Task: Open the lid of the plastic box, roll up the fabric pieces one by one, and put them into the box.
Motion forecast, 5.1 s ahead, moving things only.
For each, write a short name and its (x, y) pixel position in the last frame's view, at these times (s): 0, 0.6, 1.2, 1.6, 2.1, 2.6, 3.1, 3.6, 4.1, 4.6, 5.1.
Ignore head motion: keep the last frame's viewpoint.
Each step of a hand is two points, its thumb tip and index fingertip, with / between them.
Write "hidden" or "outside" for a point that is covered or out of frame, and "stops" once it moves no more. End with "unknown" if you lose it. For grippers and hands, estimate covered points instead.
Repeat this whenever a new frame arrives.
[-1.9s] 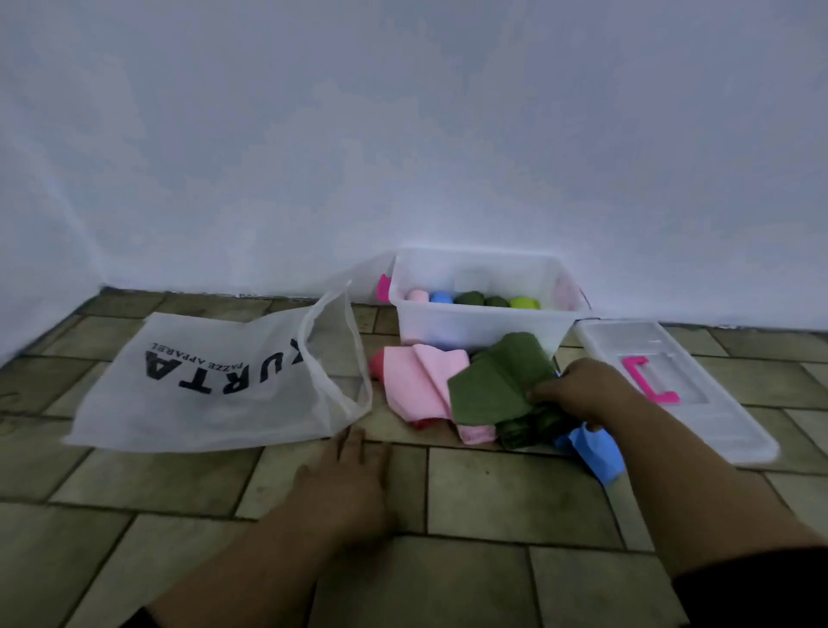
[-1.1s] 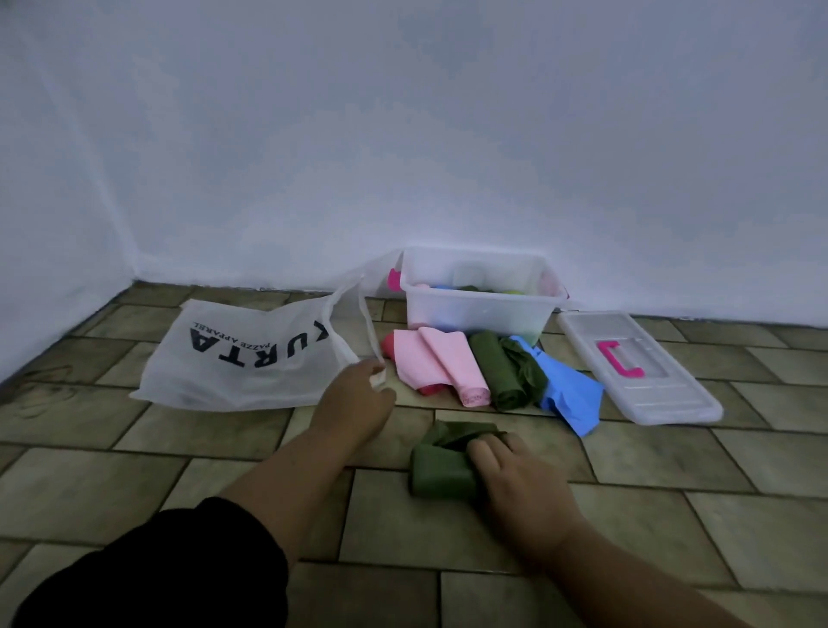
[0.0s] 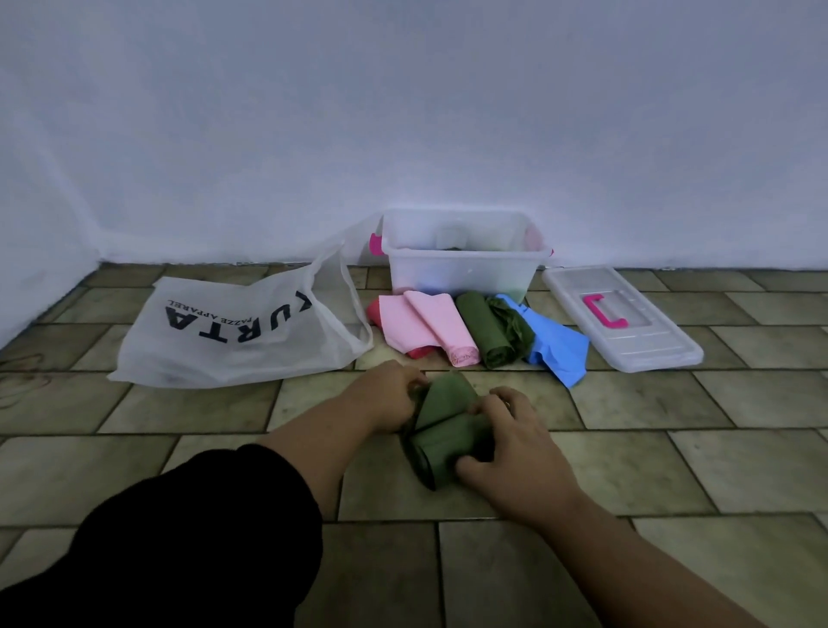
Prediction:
dark green fabric piece: (444, 430) (431, 402) (437, 406) (441, 416) (445, 422) (451, 431) (454, 416) (450, 424) (447, 423) (462, 330) (445, 231)
left hand: (419, 399)/(429, 387) (409, 328)/(416, 310) (422, 399)/(437, 383) (423, 402)/(439, 383) (419, 371)/(438, 347) (443, 442)/(439, 422) (441, 424)/(438, 398) (437, 400)/(438, 392) (437, 373)/(409, 355) (449, 277)/(416, 255) (424, 241)/(375, 221)
right hand: (460, 462)/(466, 413) (410, 442)/(451, 381) (411, 448)/(439, 395) (429, 474)/(444, 408) (499, 440)/(461, 410) (470, 432)/(454, 417) (466, 417)/(473, 400) (456, 444)/(446, 400) (446, 424)/(454, 417) (468, 323)/(468, 318) (447, 231)/(451, 232)

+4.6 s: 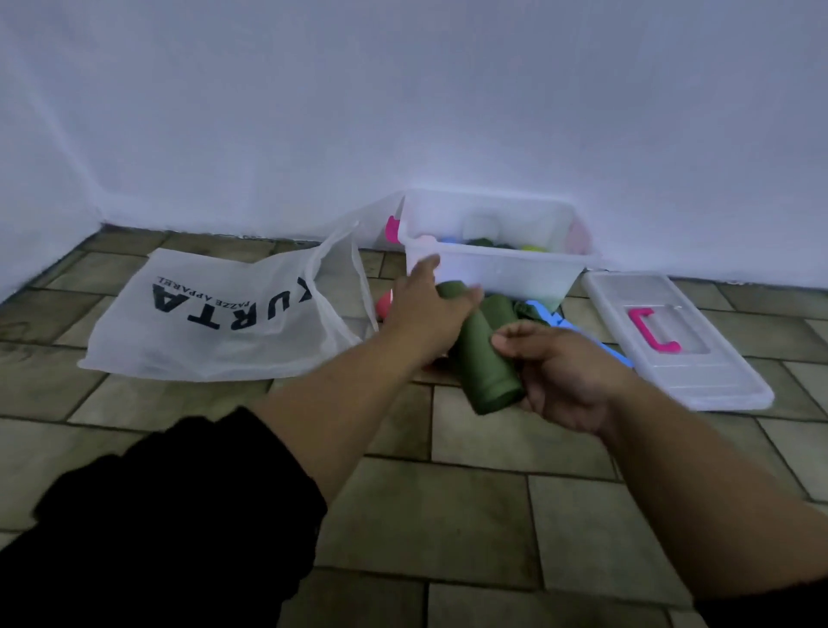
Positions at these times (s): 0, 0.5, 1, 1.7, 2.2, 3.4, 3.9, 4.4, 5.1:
dark green fabric piece: (481, 352) (474, 222) (426, 222) (427, 228) stops
blue fabric piece: (564, 325) (564, 325) (564, 325) (564, 325) (587, 374) (594, 390) (648, 460) (658, 394) (457, 441)
dark green fabric piece: (510, 311) (510, 311) (510, 311) (510, 311) (510, 311) (532, 392) (544, 394) stops
left hand: (472, 284)/(436, 251) (448, 232)/(394, 203) (445, 239)/(402, 201) (440, 244)/(415, 207) (420, 458)/(414, 388) (421, 455)/(413, 389) (421, 456)/(413, 389) (421, 456)/(412, 387) (406, 462)/(411, 440)
right hand: (490, 348)/(490, 340) (477, 222)/(482, 224) (436, 236)/(440, 238) (598, 348)/(591, 335) (600, 391)/(594, 381) (578, 385)/(592, 360) (603, 380)/(598, 378) (612, 362)/(626, 364) (427, 480)/(418, 417)

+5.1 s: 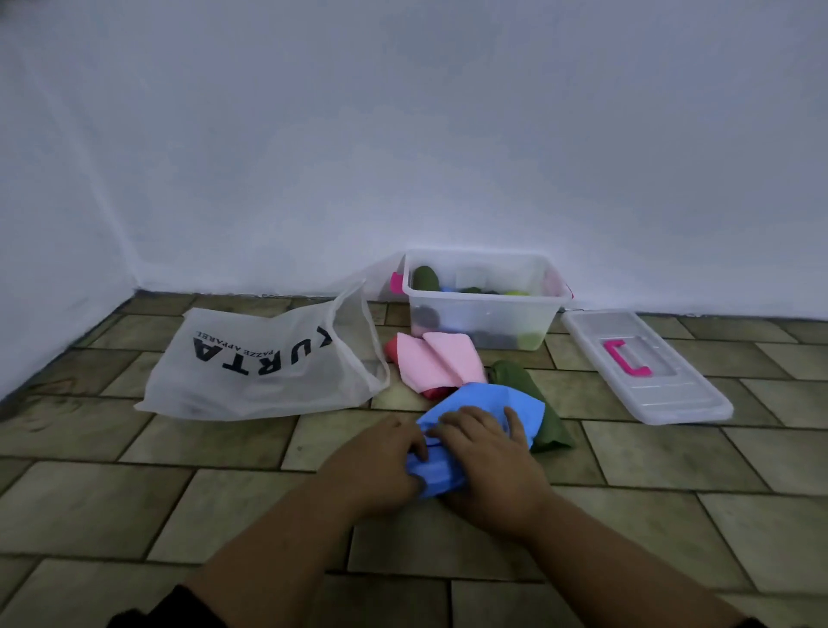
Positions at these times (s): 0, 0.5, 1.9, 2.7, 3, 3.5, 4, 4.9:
blue fabric piece: (468, 425) (455, 434) (415, 444) (425, 448) (430, 424) (429, 436) (437, 435) (438, 447)
left hand: (424, 473)/(426, 453) (418, 417)/(426, 409) (458, 418)/(448, 432) (453, 434)/(450, 413) (446, 452)/(444, 428) (424, 446)/(416, 453) (436, 463)/(428, 434) (433, 443)/(419, 434)
right hand: (442, 487)/(430, 435) (453, 526)/(438, 474) (461, 507)/(436, 471) (454, 488)/(453, 469) (447, 465)/(446, 464) (456, 478)/(450, 451) (459, 474)/(451, 442) (456, 483)/(448, 447)

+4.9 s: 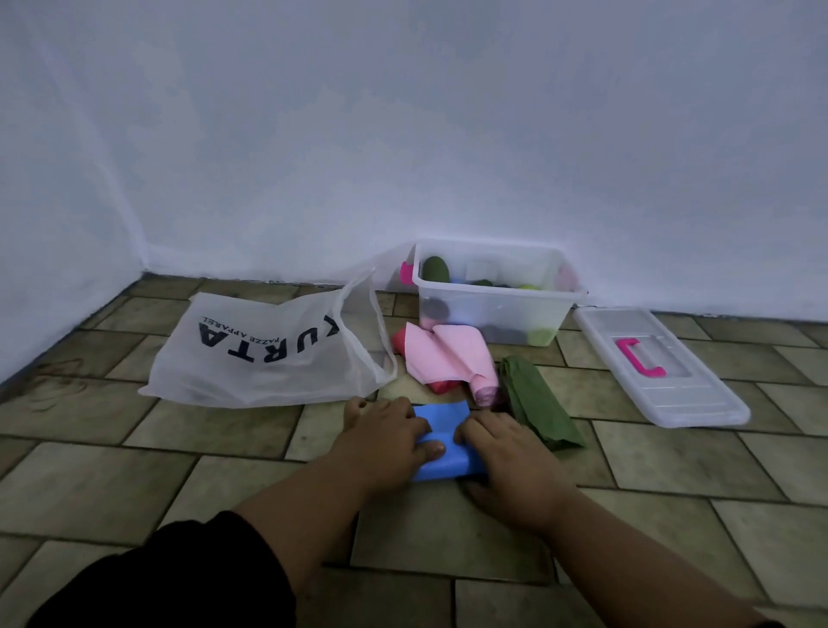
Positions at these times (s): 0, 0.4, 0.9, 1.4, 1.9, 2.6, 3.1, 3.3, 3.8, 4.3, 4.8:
blue fabric piece: (445, 443) (443, 432) (449, 437) (503, 253) (458, 274) (467, 276) stops
dark green fabric piece: (538, 403) (538, 403) (538, 403) (538, 403) (538, 403) (523, 393) (493, 470) (455, 480) (428, 431) (427, 421) (447, 408)
left hand: (440, 438)/(426, 429) (426, 413)/(385, 376) (452, 394)/(435, 353) (454, 269)/(407, 240) (456, 278)/(411, 254) (448, 356)/(427, 318) (437, 470)/(418, 411) (427, 459)/(435, 406) (417, 318)/(409, 308) (459, 428)/(446, 440) (462, 456)/(453, 430)
right hand: (463, 481)/(455, 444) (458, 426)/(464, 420) (455, 428)/(455, 418) (505, 256)/(507, 254) (459, 283)/(471, 287) (498, 401)/(535, 369) (505, 491)/(501, 452) (482, 498)/(457, 466) (463, 498)/(452, 458) (473, 486)/(450, 447) (459, 464)/(461, 459)

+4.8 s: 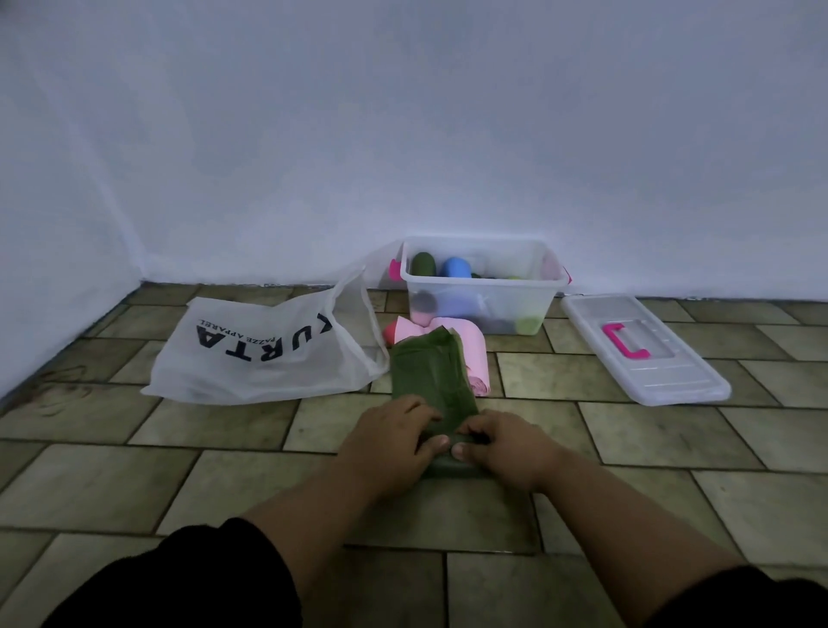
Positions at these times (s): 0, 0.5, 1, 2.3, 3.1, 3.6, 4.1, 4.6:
dark green fabric piece: (436, 395) (430, 406) (431, 412) (434, 449) (504, 247) (470, 270) stops
left hand: (450, 438)/(443, 416) (446, 439)/(433, 425) (445, 456)/(431, 406) (430, 399)/(392, 376) (441, 266)/(390, 250) (440, 271)/(395, 249) (443, 266)/(395, 249) (426, 444)/(408, 401)
right hand: (448, 446)/(450, 442) (472, 451)/(459, 430) (467, 429)/(454, 410) (445, 459)/(446, 452) (511, 245)/(511, 247) (481, 288)/(492, 290) (487, 262)/(485, 262) (481, 383)/(505, 381)

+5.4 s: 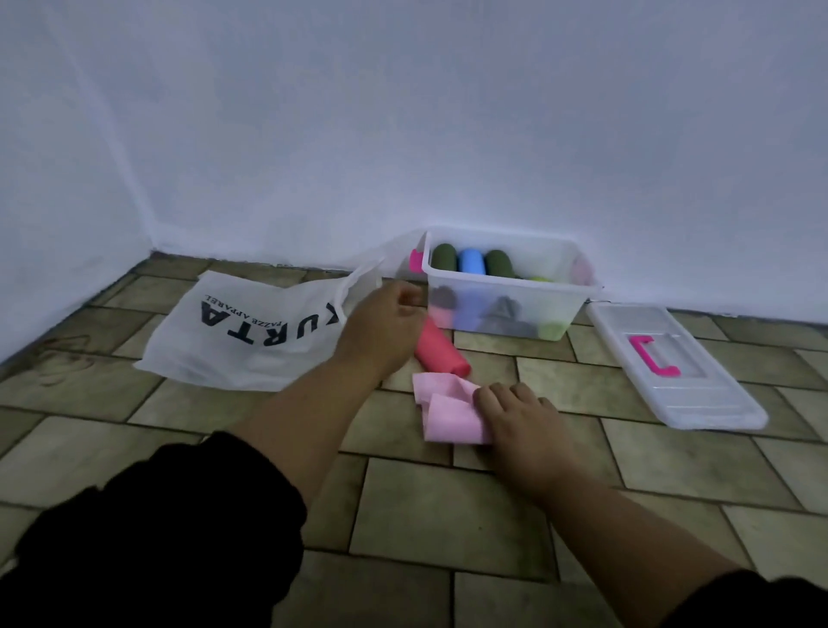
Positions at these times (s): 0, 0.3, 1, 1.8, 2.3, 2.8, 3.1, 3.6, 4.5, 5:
light pink fabric piece: (452, 409) (463, 427) (465, 427) (470, 444) (475, 444) (483, 447) (482, 436) (492, 438) (485, 442) (517, 344)
left hand: (416, 306)/(421, 292) (459, 391)/(459, 392) (455, 392)/(443, 397) (451, 406)/(438, 408) (478, 417)/(472, 392) (470, 451)/(463, 437) (486, 481)/(482, 432) (476, 460)/(474, 420) (480, 408)/(438, 367) (516, 313)/(478, 271)
right hand: (482, 435)/(475, 399) (490, 456)/(478, 402) (434, 478)/(471, 454) (523, 473)/(482, 451) (506, 462)/(468, 437) (514, 443)/(505, 432) (506, 433)/(496, 419) (514, 440)/(495, 416) (479, 442)/(489, 425) (519, 347)/(519, 338)

